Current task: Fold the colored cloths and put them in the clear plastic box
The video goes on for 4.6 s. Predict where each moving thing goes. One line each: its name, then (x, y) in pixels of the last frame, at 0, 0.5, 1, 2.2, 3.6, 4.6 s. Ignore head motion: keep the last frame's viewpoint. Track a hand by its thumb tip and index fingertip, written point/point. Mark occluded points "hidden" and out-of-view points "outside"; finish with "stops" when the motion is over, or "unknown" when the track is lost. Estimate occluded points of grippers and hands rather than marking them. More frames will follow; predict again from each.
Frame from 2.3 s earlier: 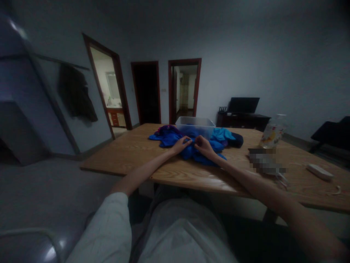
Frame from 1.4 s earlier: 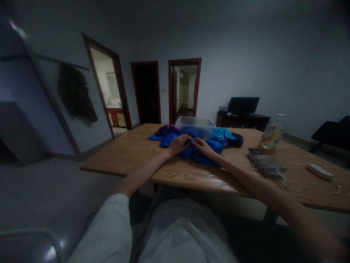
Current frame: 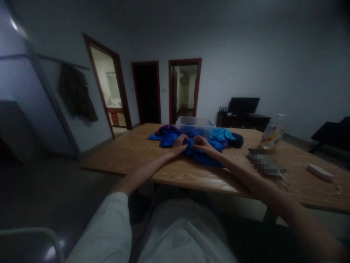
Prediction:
left hand: (187, 143)/(188, 141) (191, 142)/(192, 140) (193, 145)/(193, 141) (189, 145)/(193, 142) (195, 148)/(194, 140) (190, 149)/(196, 139)

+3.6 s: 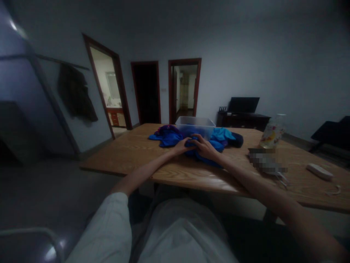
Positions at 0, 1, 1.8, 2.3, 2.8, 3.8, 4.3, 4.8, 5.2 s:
blue cloth with white logo: (199, 152) (198, 150) (197, 150) (196, 148) (196, 148) (194, 148) stops
right hand: (198, 147)/(189, 141) (194, 150)/(194, 140) (200, 146)/(191, 140) (194, 147)/(192, 135) (195, 147)/(198, 138) (199, 148)/(195, 143) (191, 149)/(193, 144) (195, 148)/(195, 141) (197, 142)/(193, 137)

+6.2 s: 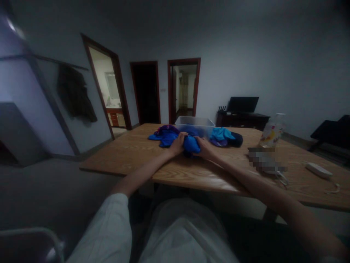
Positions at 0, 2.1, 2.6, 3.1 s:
left hand: (184, 144)/(188, 136) (191, 141)/(192, 136) (193, 147)/(189, 133) (189, 144)/(185, 132)
right hand: (192, 153)/(192, 138) (201, 134)/(191, 138) (196, 136)/(194, 141) (196, 138)/(193, 136)

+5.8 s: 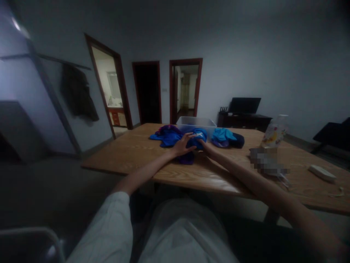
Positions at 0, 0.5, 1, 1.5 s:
blue cloth with white logo: (197, 139) (208, 122) (196, 113) (189, 128)
left hand: (195, 147)/(196, 136) (193, 153)/(190, 149) stops
right hand: (196, 140)/(195, 138) (206, 125)/(210, 120) (195, 118)/(201, 115) (194, 127)/(197, 124)

